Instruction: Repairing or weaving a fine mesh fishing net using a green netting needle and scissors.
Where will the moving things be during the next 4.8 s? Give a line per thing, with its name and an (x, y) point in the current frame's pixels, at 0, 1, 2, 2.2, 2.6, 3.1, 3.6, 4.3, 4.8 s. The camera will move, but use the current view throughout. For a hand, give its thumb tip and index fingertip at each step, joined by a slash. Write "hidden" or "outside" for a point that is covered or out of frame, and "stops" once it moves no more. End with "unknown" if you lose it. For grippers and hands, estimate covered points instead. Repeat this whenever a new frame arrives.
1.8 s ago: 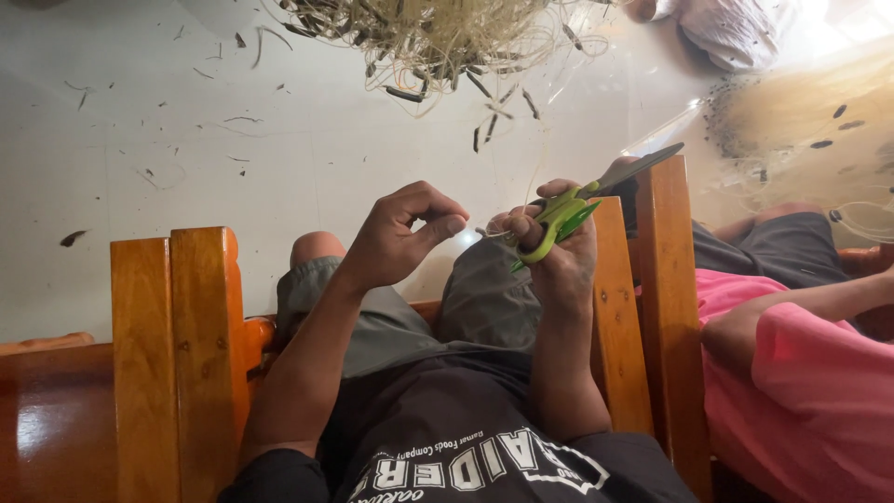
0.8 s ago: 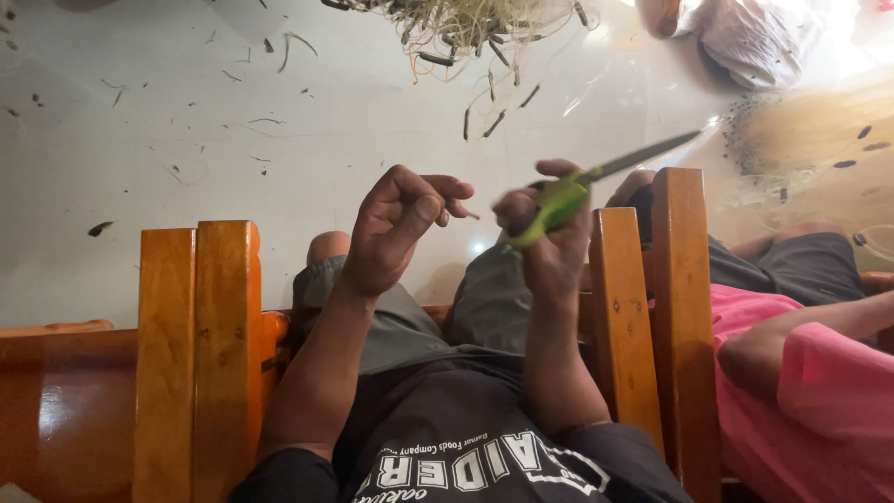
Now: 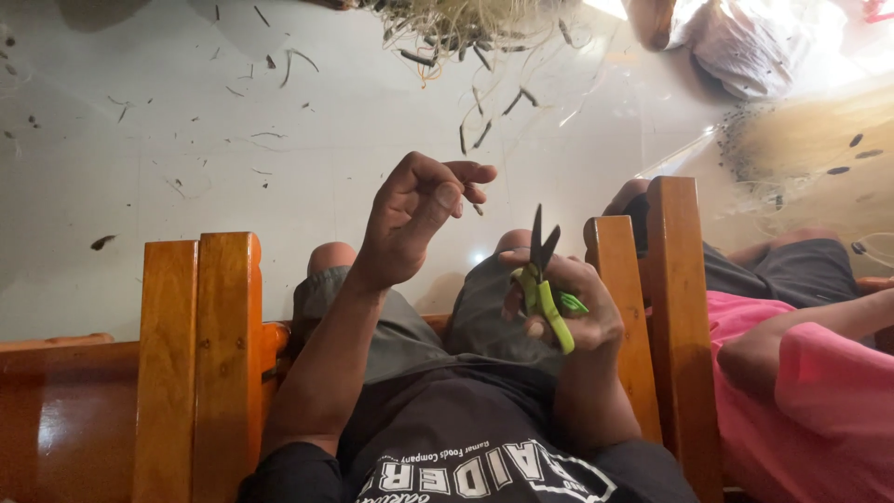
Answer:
green-handled scissors: (539, 279) (539, 263) (583, 195) (602, 169) (613, 173) (671, 170) (666, 169) (623, 162) (557, 279)
green netting needle: (568, 302) (578, 293) (582, 234) (589, 221) (602, 210) (650, 210) (646, 210) (611, 201) (579, 298)
fine mesh fishing net with small weights: (468, 21) (467, 28) (467, 8) (471, 9) (485, 11) (484, 20) (490, 32) (489, 40) (481, 20)
left hand: (450, 194)/(456, 204) (505, 199)/(509, 205) (489, 192)/(494, 205) (502, 201)/(507, 214) (499, 204)/(505, 215) (494, 186)/(497, 186) (497, 202)/(501, 198) (491, 220)/(495, 227) (471, 186)/(478, 195)
right hand: (516, 337)/(498, 264) (529, 314)/(506, 251) (526, 244)/(556, 170) (538, 206)/(584, 143) (537, 199)/(585, 151) (582, 186)/(634, 155) (578, 184)/(629, 153) (550, 185)/(590, 147) (539, 333)/(518, 265)

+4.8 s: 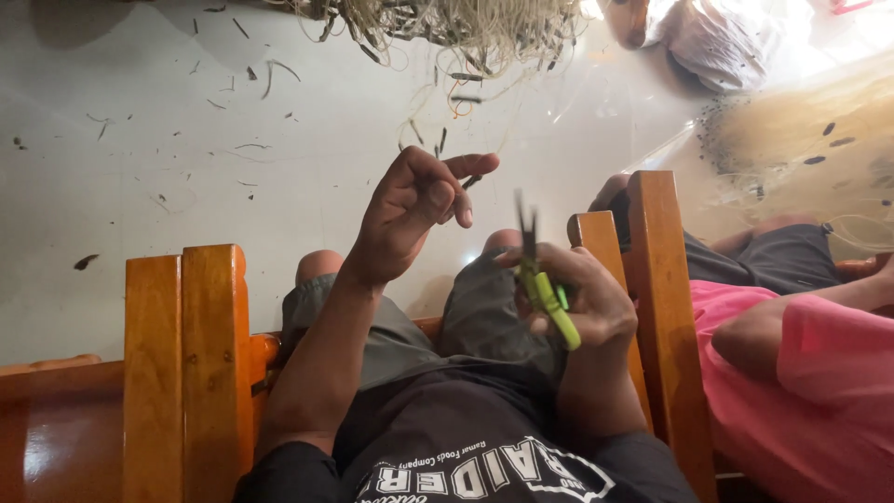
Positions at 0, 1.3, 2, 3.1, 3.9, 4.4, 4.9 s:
green-handled scissors: (538, 277) (527, 260) (525, 260) (580, 169) (591, 168) (580, 166) (582, 168)
green netting needle: (560, 295) (565, 275) (567, 281) (573, 214) (587, 212) (569, 209) (587, 208)
fine mesh fishing net with small weights: (447, 25) (439, 22) (446, 41) (427, 31) (433, 38) (425, 52) (427, 62)
left hand: (446, 189)/(455, 197) (476, 198)/(487, 205) (469, 197)/(479, 209) (457, 188)/(464, 190) (478, 208)/(481, 204) (456, 213)/(466, 211) (451, 215)/(458, 217)
right hand: (522, 331)/(499, 265) (526, 309)/(489, 256) (513, 303)/(491, 250) (507, 199)/(551, 154) (519, 195)/(563, 152) (512, 194)/(552, 152) (521, 207)/(560, 153)

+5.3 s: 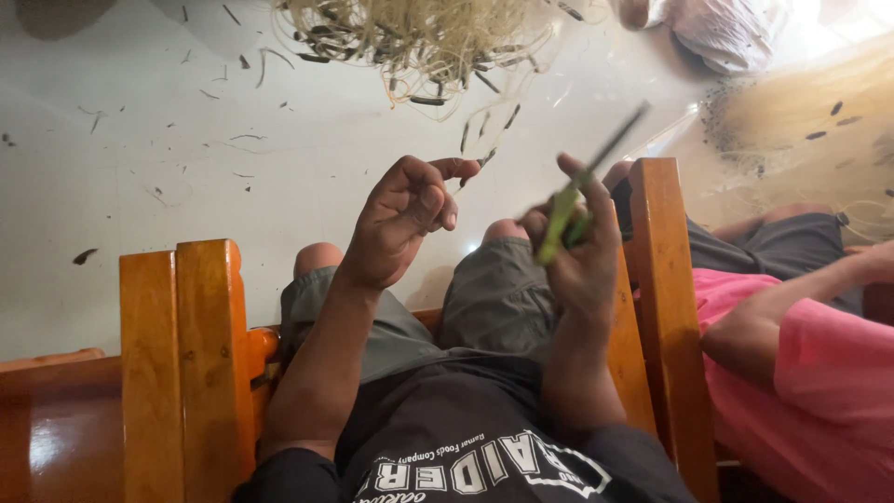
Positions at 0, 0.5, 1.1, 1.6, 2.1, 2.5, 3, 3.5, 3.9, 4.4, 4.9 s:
green-handled scissors: (576, 189) (536, 260) (579, 259) (560, 285) (546, 268) (544, 269) (543, 264) (597, 171) (609, 173) (606, 167) (578, 169)
green netting needle: (577, 231) (547, 266) (581, 256) (590, 296) (583, 282) (583, 287) (586, 285) (588, 213) (595, 217) (595, 211) (575, 207)
fine mesh fishing net with small weights: (412, 39) (431, 8) outside outside outside (453, 4) outside outside outside outside (436, 8)
left hand: (437, 191)/(444, 194) (450, 185)/(458, 185) (447, 180)/(452, 170) (512, 188)/(525, 195) (504, 204)/(517, 208) (505, 210)/(519, 217) (494, 203)/(504, 215) (499, 199)/(503, 207) (477, 176)/(481, 176) (486, 194)/(490, 192) (464, 189)/(476, 201)
right hand: (515, 222)/(561, 161) (509, 303)/(501, 225) (569, 234)/(554, 218) (547, 330)/(525, 258) (542, 318)/(517, 247) (537, 320)/(509, 256) (524, 296)/(514, 233) (522, 201)/(574, 153) (539, 194)/(593, 151) (540, 188)/(591, 144) (521, 190)/(564, 140)

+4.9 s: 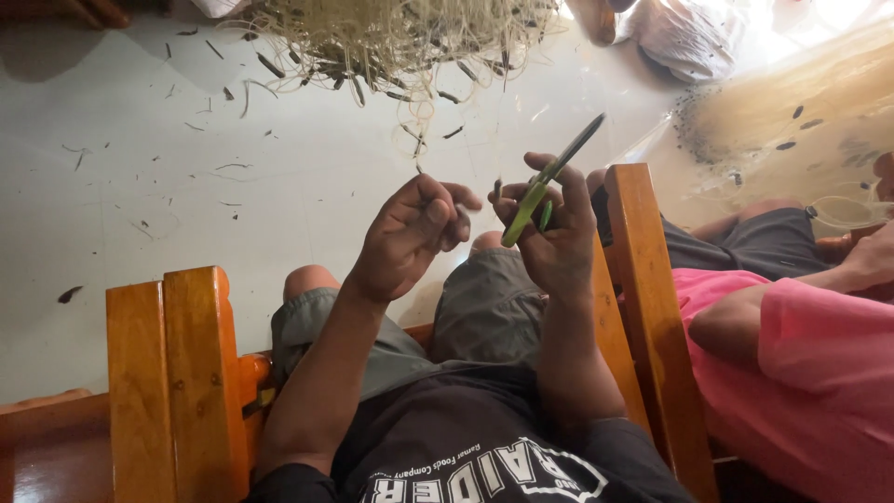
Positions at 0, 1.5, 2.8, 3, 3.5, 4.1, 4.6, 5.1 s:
green-handled scissors: (545, 179) (503, 256) (602, 159) (601, 164) (596, 168) (562, 160) (552, 167) (507, 251)
green netting needle: (545, 215) (551, 275) (582, 197) (583, 200) (579, 206) (553, 192) (550, 204) (540, 261)
fine mesh fishing net with small weights: (398, 39) (387, 27) (389, 42) (392, 46) (395, 53) (384, 46) (386, 38) (382, 31)
left hand: (437, 204)/(450, 215) (441, 204)/(454, 216) (434, 190)/(444, 192) (439, 189)/(448, 194) (471, 231)/(466, 207) (440, 219)/(447, 229) (429, 205)/(436, 211) (426, 198)/(440, 213)
right hand: (493, 202)/(529, 153) (514, 301)/(479, 252) (528, 181)/(570, 146) (529, 185)/(572, 151) (527, 187)/(570, 153) (508, 177)/(544, 140) (499, 207)/(522, 155) (510, 297)/(471, 239)

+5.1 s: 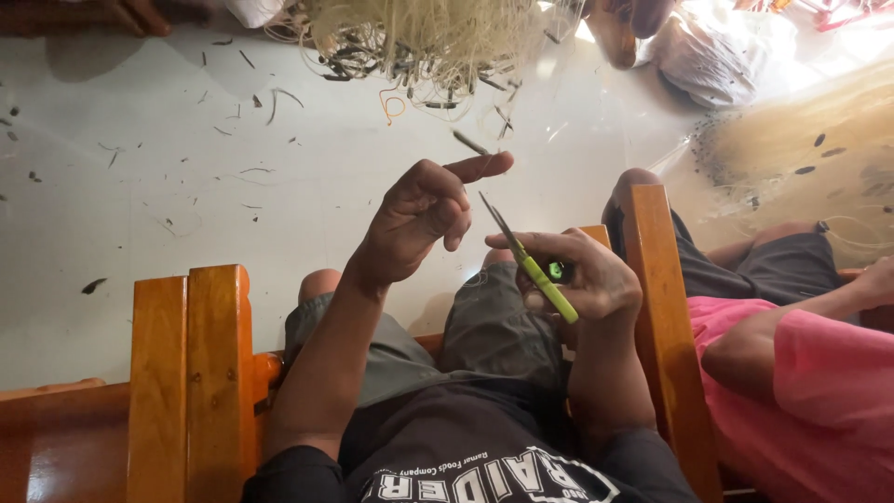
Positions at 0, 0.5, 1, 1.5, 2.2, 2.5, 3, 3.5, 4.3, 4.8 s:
green-handled scissors: (524, 258) (521, 260) (531, 240) (544, 165) (494, 233) (494, 232) (511, 228) (512, 227) (521, 214) (470, 213)
green netting needle: (556, 270) (557, 273) (553, 254) (530, 200) (493, 246) (487, 247) (505, 241) (506, 240) (509, 232) (463, 238)
fine mesh fishing net with small weights: (419, 45) (424, 50) (431, 62) (430, 56) (429, 59) (429, 66) (427, 79) (423, 89) (430, 80) (419, 85)
left hand: (451, 202)/(463, 217) (465, 210)/(472, 214) (457, 208)/(466, 214) (454, 206)/(466, 222) (422, 270)/(429, 273) (424, 266)/(431, 269) (411, 253)/(416, 258) (400, 256)/(397, 256) (406, 273)/(404, 273) (388, 273)/(387, 269)
right hand: (525, 303)/(489, 245) (526, 305)/(489, 248) (509, 272)/(497, 215) (485, 209)/(508, 159) (460, 229)/(483, 207) (462, 228)/(487, 206) (471, 226)/(499, 205) (472, 226)/(499, 204) (477, 220)/(503, 200) (431, 229)/(447, 202)

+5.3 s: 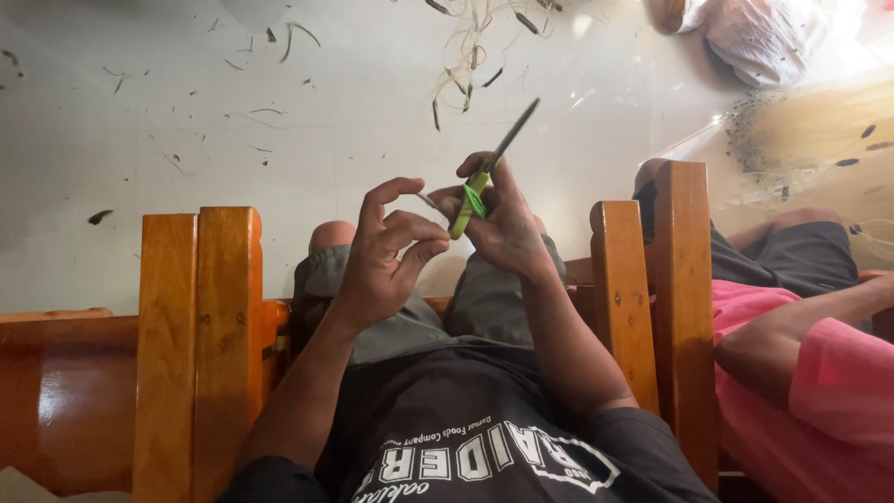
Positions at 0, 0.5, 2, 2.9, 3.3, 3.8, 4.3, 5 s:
green-handled scissors: (483, 173) (552, 177) (578, 167) (555, 274) (539, 247) (539, 241) (538, 239) (561, 146)
green netting needle: (476, 203) (534, 199) (553, 189) (593, 274) (591, 252) (592, 248) (589, 247) (572, 185)
fine mesh fishing net with small weights: (478, 21) (488, 17) (500, 24) outside outside outside (478, 2) outside
left hand: (441, 240)/(446, 237) (429, 229)/(429, 225) (432, 222)/(438, 224) (441, 182)/(449, 183) (486, 179)/(505, 186) (494, 180)/(504, 188) (493, 177)/(502, 187) (481, 167)/(491, 191)
right hand: (438, 205)/(459, 173) (479, 192)/(520, 166) (509, 170)/(551, 148) (526, 284)/(532, 226) (528, 293)/(511, 230) (530, 286)/(513, 224) (522, 276)/(513, 218) (507, 188)/(545, 132)

